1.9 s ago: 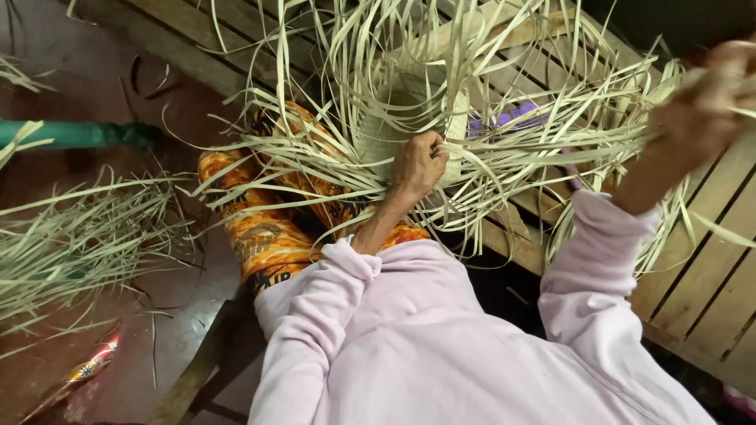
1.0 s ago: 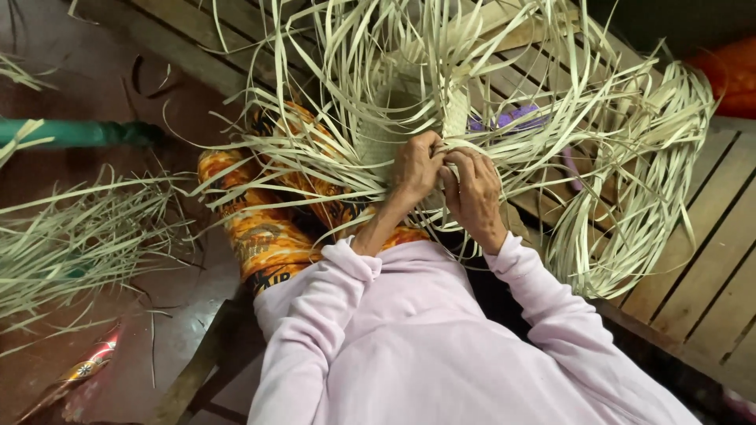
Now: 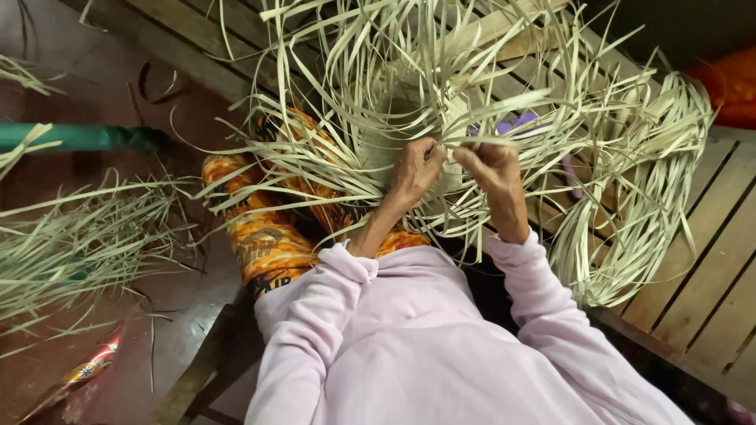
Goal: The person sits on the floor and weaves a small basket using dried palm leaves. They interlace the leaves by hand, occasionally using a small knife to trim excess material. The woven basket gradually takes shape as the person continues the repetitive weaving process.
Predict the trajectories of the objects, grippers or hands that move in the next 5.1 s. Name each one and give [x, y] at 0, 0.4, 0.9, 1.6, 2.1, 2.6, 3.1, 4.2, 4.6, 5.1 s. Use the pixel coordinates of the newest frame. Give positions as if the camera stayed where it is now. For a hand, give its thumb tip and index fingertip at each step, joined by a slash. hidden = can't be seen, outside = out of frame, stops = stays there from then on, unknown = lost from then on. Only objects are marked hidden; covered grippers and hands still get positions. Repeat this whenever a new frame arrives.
left hand: [441, 150]/[443, 160] [460, 158]/[448, 153] [434, 147]/[435, 161] [325, 125]/[287, 103] [435, 156]/[427, 160] [419, 165]/[416, 169] [423, 167]/[426, 164] [435, 160]/[437, 164] [442, 165]/[440, 167] [430, 164]/[431, 163]
right hand: [456, 154]/[455, 160] [441, 243]/[442, 247] outside [461, 145]/[460, 129] [458, 158]/[464, 159] [446, 167]/[446, 183] [444, 154]/[445, 147] [439, 175]/[446, 183] [447, 154]/[442, 167] [434, 148]/[438, 148]

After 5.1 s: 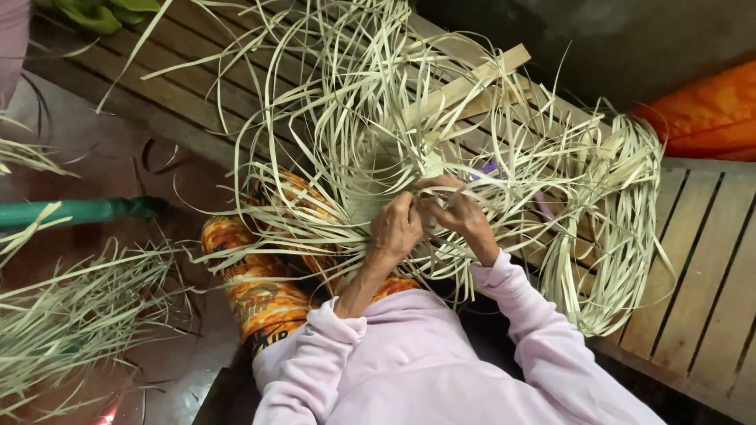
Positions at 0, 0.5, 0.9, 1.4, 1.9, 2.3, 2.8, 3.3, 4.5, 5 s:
left hand: [413, 211]/[415, 210] [415, 204]/[420, 205] [422, 206]/[424, 208] [425, 208]/[425, 208] [422, 204]/[425, 203] [423, 204]/[426, 204] [428, 206]/[429, 203] [423, 199]/[425, 202] [420, 191]/[418, 195] [365, 95]/[368, 100]
right hand: [414, 197]/[418, 196] [428, 218]/[428, 218] [430, 218]/[436, 221] [436, 197]/[434, 192] [437, 202]/[438, 199] [442, 209]/[446, 212] [432, 192]/[428, 195] [433, 201]/[436, 197] [441, 231]/[433, 202] [454, 232]/[434, 202]

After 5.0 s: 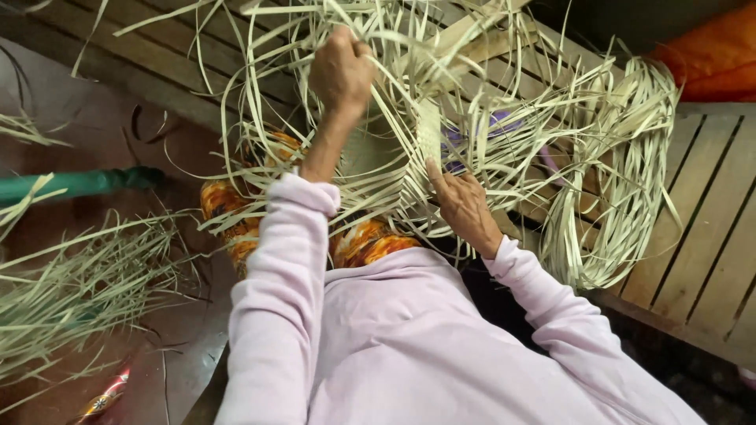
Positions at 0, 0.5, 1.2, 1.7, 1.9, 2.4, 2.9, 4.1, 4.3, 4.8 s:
partly woven palm leaf basket: [390, 144] [387, 142] [387, 142] [390, 142] [390, 142] [374, 134] [366, 135] [379, 121] [397, 122] [390, 129]
left hand: [355, 44]/[358, 49] [341, 47]/[295, 39] [387, 197]/[370, 210] [422, 150]/[405, 181] [421, 144]/[407, 165] [425, 126]/[415, 145] [390, 152]/[372, 173] [407, 156]/[385, 177] [416, 164]/[393, 188] [390, 165]/[386, 179]
right hand: [454, 189]/[432, 159] [424, 200]/[431, 163] [429, 207]/[433, 171] [420, 214]/[421, 175] [413, 214]/[420, 176] [416, 167]/[416, 147] [400, 181]/[400, 162] [443, 119]/[440, 111] [443, 94]/[441, 87] [417, 140]/[425, 140]

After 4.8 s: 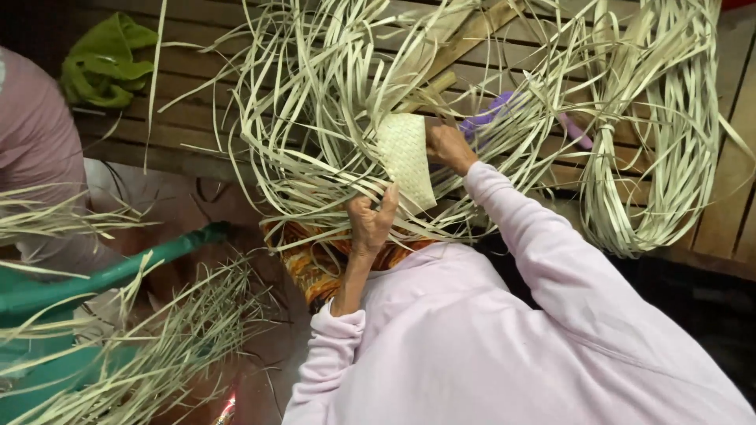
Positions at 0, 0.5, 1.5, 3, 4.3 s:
partly woven palm leaf basket: [384, 159] [410, 151] [417, 150] [405, 162] [414, 154]
left hand: [391, 192]/[392, 204] [412, 176]/[406, 195] [417, 171]/[414, 172] [401, 173]/[399, 183] [405, 181]/[406, 182]
right hand: [424, 149]/[433, 146] [480, 141]/[487, 141] [425, 170]/[423, 162] [405, 150]/[401, 144] [410, 193]/[419, 194]

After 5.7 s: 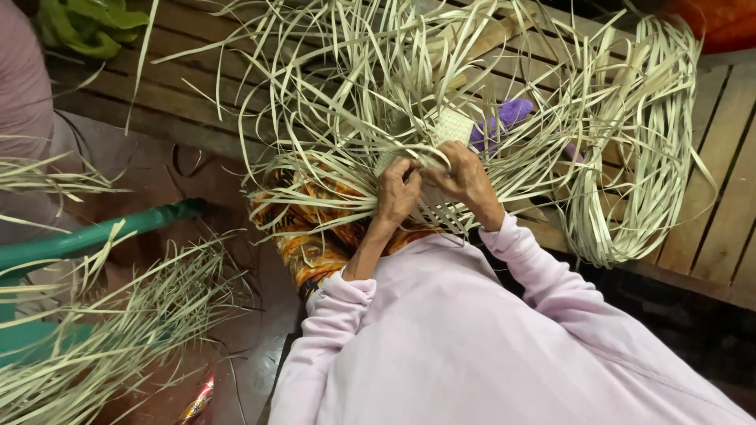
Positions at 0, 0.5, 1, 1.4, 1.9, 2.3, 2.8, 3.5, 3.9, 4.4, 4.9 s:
left hand: [417, 173]/[420, 172] [425, 169]/[425, 175] [426, 169]/[423, 178] [422, 170]/[419, 174] [427, 175]/[424, 175] [421, 165]/[424, 170] [428, 166]/[427, 178] [430, 174]/[425, 170] [424, 165]/[421, 177] stops
right hand: [419, 170]/[428, 163] [438, 177]/[445, 182] [443, 188]/[443, 191] [431, 186]/[432, 186] [431, 158]/[431, 158] [428, 171]/[435, 161] [445, 180]/[457, 183] [440, 171]/[425, 163] [433, 162]/[439, 151] [423, 172]/[430, 151] [457, 155]/[465, 143]

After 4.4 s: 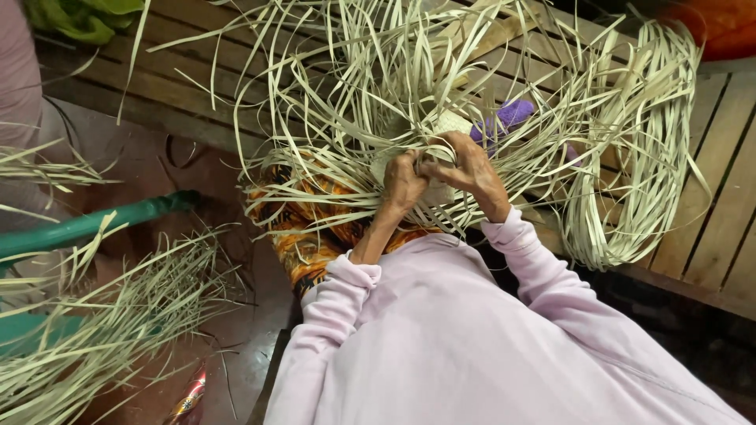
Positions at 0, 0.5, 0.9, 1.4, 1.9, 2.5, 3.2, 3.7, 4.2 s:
left hand: [431, 167]/[425, 174] [430, 164]/[428, 169] [426, 159]/[421, 171] [429, 168]/[428, 169] [431, 165]/[429, 164] [433, 157]/[435, 172] [435, 163]/[430, 171] [437, 154]/[434, 167] [435, 152]/[428, 165]
right hand: [423, 172]/[431, 151] [459, 156]/[468, 144] [712, 45]/[708, 52] [426, 189]/[421, 181] [513, 97]/[518, 102] [432, 156]/[428, 153] [437, 162]/[439, 154] [438, 158]/[445, 158] [563, 151]/[564, 164]

